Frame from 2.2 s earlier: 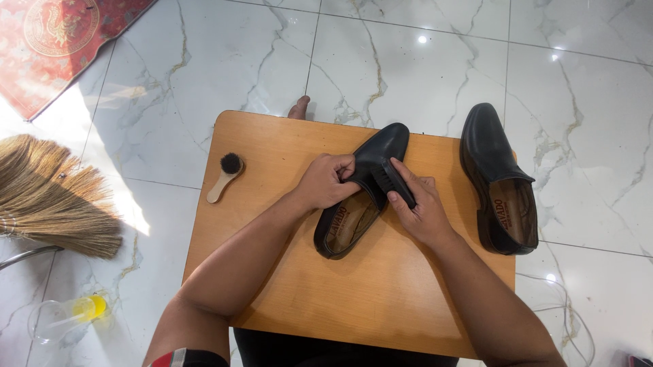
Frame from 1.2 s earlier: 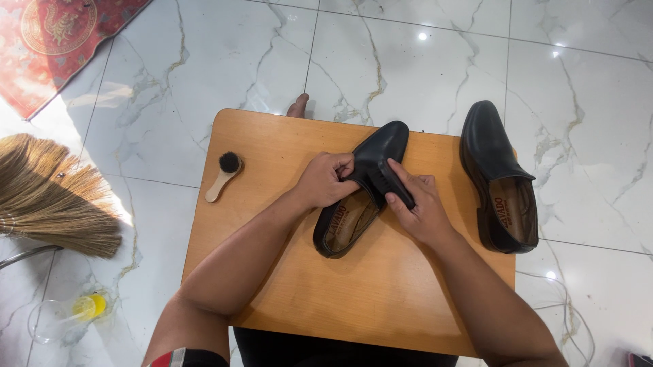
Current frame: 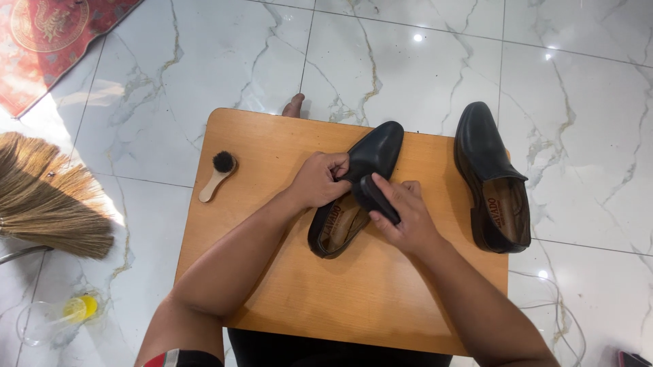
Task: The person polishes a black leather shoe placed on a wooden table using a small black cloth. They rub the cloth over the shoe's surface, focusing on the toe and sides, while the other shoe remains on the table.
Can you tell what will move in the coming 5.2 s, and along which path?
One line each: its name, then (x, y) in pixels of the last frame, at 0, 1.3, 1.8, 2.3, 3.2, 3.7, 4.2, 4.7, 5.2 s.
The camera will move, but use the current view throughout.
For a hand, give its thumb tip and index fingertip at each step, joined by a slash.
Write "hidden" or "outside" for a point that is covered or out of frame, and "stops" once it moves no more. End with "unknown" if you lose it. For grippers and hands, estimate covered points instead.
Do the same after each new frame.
black shoe brush: (377, 200) (384, 191) (382, 191) (388, 183) (375, 202) (393, 171) (374, 201) (391, 176) (383, 187)
right hand: (368, 213)/(372, 174) (376, 204)/(377, 169) (374, 204)/(375, 169) (380, 197)/(382, 162) (365, 215)/(367, 178) (388, 184)/(393, 148) (367, 216)/(367, 180) (385, 191)/(388, 156) (377, 200)/(376, 165)

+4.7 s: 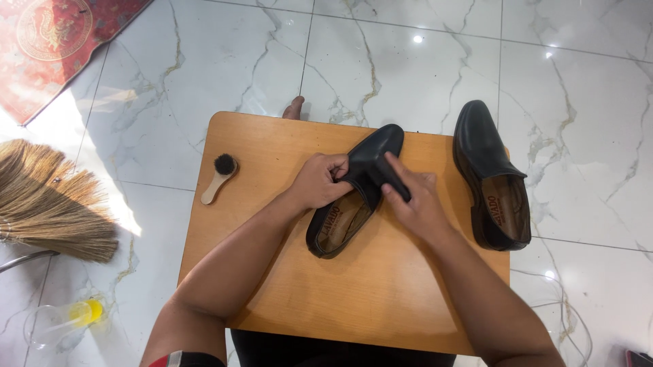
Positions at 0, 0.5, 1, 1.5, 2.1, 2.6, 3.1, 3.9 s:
black shoe brush: (391, 176) (383, 188) (382, 188) (389, 177) (385, 183) (382, 183) (381, 188) (391, 176)
right hand: (384, 191)/(388, 157) (377, 201)/(376, 166) (374, 201)/(375, 166) (383, 189)/(386, 155) (380, 198)/(381, 163) (377, 195)/(380, 160) (375, 201)/(374, 166) (382, 187)/(388, 152)

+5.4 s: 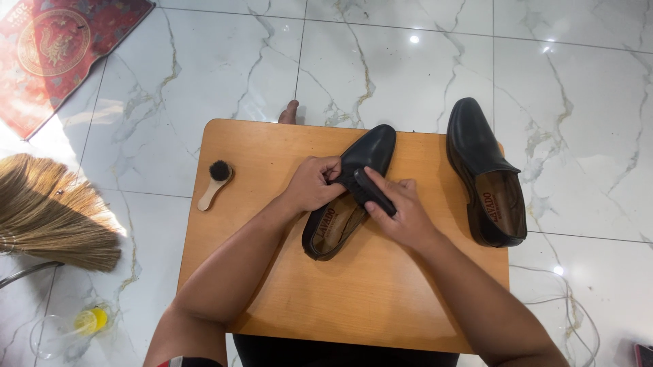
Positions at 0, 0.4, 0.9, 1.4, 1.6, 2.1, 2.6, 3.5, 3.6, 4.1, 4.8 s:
black shoe brush: (373, 192) (375, 186) (384, 179) (371, 195) (379, 181) (369, 197) (381, 176) (383, 169) (382, 177) (379, 165) (370, 181)
left hand: (341, 185)/(329, 185) (339, 185)/(327, 185) (341, 186)/(327, 184) (338, 186)/(327, 186) (340, 186)/(327, 186) (339, 187)/(325, 185) (343, 185)/(330, 184) (339, 186)/(326, 185) (340, 184)/(328, 184) (340, 181)/(324, 178) (337, 184)/(346, 166)
right hand: (366, 205)/(366, 169) (370, 199)/(370, 165) (377, 191)/(377, 156) (365, 211)/(364, 175) (374, 193)/(374, 159) (363, 211)/(363, 176) (375, 186)/(377, 152) (376, 183)/(380, 148) (373, 190)/(374, 155) (374, 176)/(376, 141) (366, 194)/(363, 164)

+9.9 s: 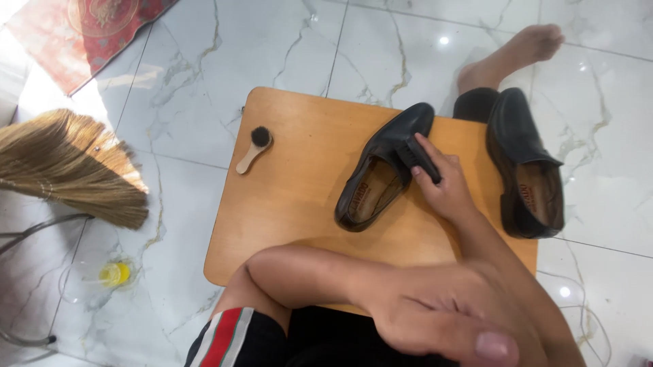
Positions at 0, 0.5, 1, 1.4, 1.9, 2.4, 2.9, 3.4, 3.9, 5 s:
black shoe brush: (421, 158) (427, 151) (432, 145) (435, 141) (421, 158) (428, 143) stops
black leather loafer: (383, 167) (388, 165) (396, 154) (395, 155) (391, 156) (392, 155) (391, 156) stops
left hand: (492, 335)/(468, 351) (394, 162)/(399, 125) (391, 149)/(403, 130) (389, 148)/(400, 134) stops
right hand: (416, 172)/(418, 139) (419, 160)/(427, 128) (427, 154)/(427, 123) (427, 151)/(425, 123) (419, 164)/(415, 134) (426, 148)/(422, 122) (429, 146)/(422, 122) (425, 146)/(421, 121) (426, 146)/(423, 121) (423, 153)/(421, 125)

